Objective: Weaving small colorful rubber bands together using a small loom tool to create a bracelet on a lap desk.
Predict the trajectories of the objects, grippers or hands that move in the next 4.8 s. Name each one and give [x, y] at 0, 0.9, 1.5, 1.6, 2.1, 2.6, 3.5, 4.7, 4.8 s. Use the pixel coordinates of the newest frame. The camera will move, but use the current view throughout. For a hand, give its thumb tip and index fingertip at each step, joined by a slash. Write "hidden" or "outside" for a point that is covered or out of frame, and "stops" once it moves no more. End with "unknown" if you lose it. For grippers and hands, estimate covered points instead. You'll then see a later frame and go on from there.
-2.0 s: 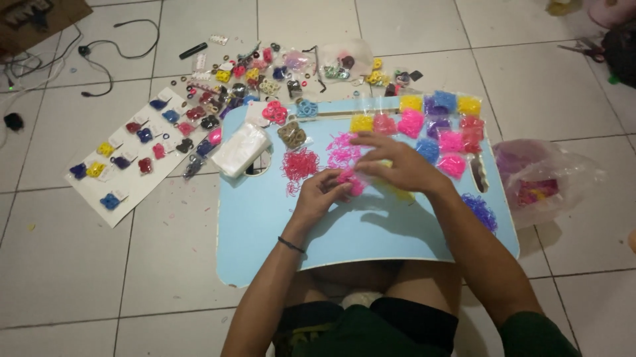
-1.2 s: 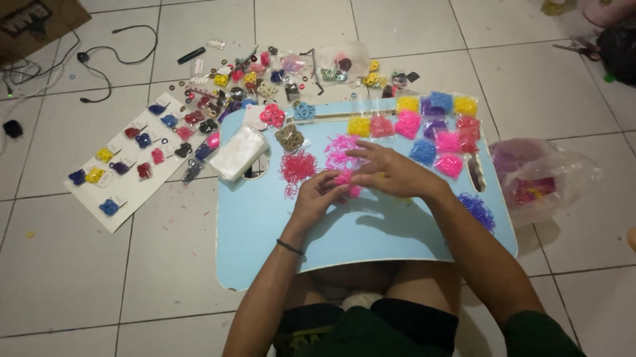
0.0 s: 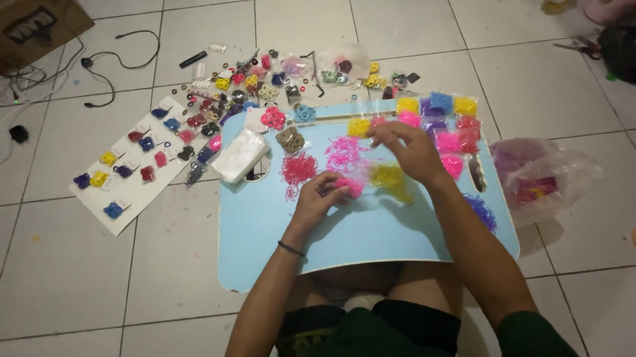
small clear bag of pink rubber bands: [350, 185] [346, 187] [348, 189] [349, 189] [350, 188] [348, 191] [345, 201] [351, 205] [350, 206]
left hand: [348, 191]/[345, 178] [347, 191]/[341, 179] [350, 194]/[345, 181] [350, 194]/[346, 182] [351, 194]/[347, 180] [351, 195]/[349, 182] [348, 209]/[346, 197] [343, 207]/[344, 203] [340, 205]/[343, 203]
right hand: [381, 135]/[376, 144] [368, 154]/[367, 148] [361, 163]/[358, 159] [358, 166]/[359, 163] [353, 163]/[353, 173] [350, 191]/[349, 185] [352, 206]/[353, 200] [357, 209]/[357, 203] [358, 211]/[357, 203]

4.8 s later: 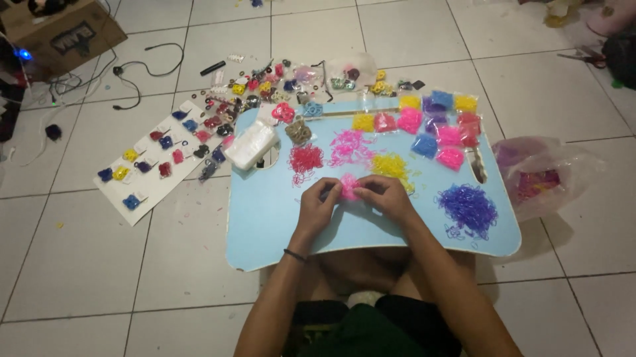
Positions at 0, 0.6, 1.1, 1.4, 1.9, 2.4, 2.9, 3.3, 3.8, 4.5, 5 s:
small clear bag of pink rubber bands: [349, 188] [351, 187] [351, 188] [349, 193] [349, 196] [348, 203] [346, 196] [351, 197] [350, 188] stops

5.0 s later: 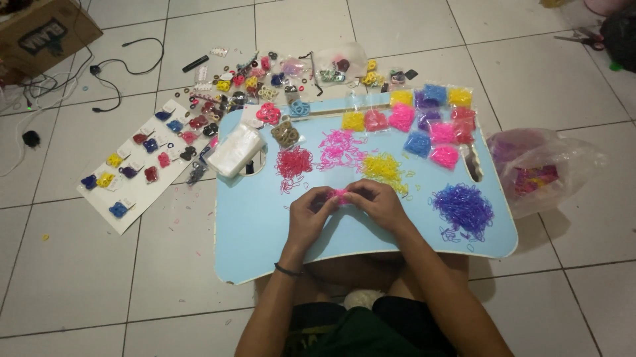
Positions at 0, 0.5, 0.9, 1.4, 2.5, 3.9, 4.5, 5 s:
right hand: [346, 195]/[345, 192] [346, 196]/[345, 190] [348, 198]/[347, 194] [347, 198]/[347, 194] [366, 159]/[370, 157] [348, 148]/[345, 144] [348, 164]/[352, 164] [333, 172]/[354, 183]

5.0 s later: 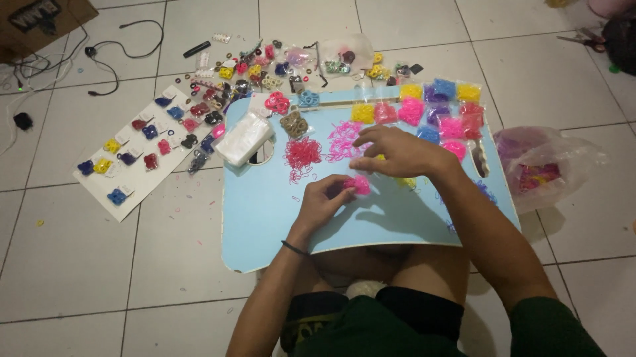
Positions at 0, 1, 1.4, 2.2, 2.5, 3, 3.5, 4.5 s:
right hand: [354, 162]/[372, 174] [356, 166]/[364, 177] [360, 164]/[367, 176] [354, 143]/[354, 138] [370, 128]/[369, 127] [363, 152]/[362, 159] [358, 188]/[366, 190] [360, 171]/[359, 174]

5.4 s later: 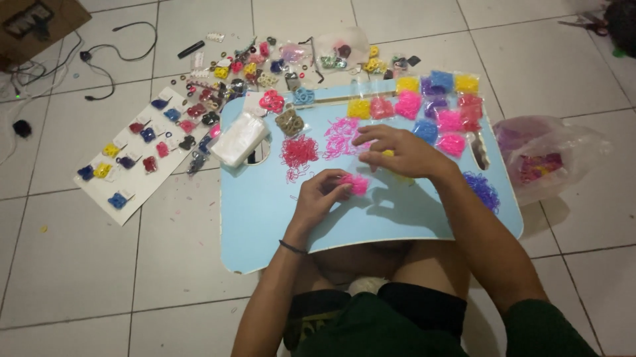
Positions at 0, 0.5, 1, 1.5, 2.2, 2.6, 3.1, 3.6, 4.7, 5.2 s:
right hand: [361, 161]/[372, 172] [357, 170]/[359, 173] [370, 137]/[369, 131] [360, 134]/[359, 132] [357, 170]/[369, 179] [352, 165]/[355, 178] [352, 176]/[365, 182] [350, 177]/[353, 181] [353, 183]/[353, 183] [358, 170]/[368, 177]

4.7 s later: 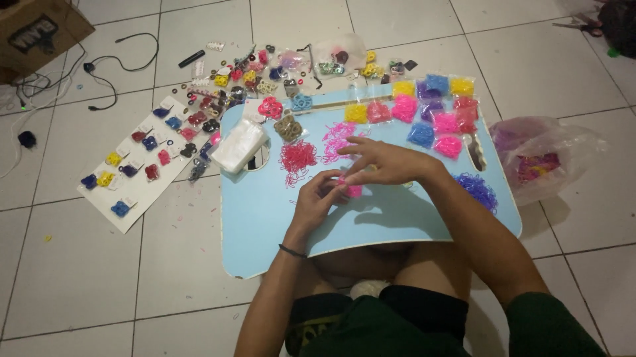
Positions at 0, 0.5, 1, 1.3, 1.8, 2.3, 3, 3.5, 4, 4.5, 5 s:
right hand: [347, 185]/[348, 185] [352, 172]/[362, 179] [356, 159]/[359, 166] [359, 141]/[357, 134] [354, 132]/[353, 130] [351, 151]/[352, 155] [348, 156]/[352, 146] [356, 132]/[353, 128] [346, 150]/[345, 154] [339, 144]/[341, 138] [357, 130]/[353, 126]

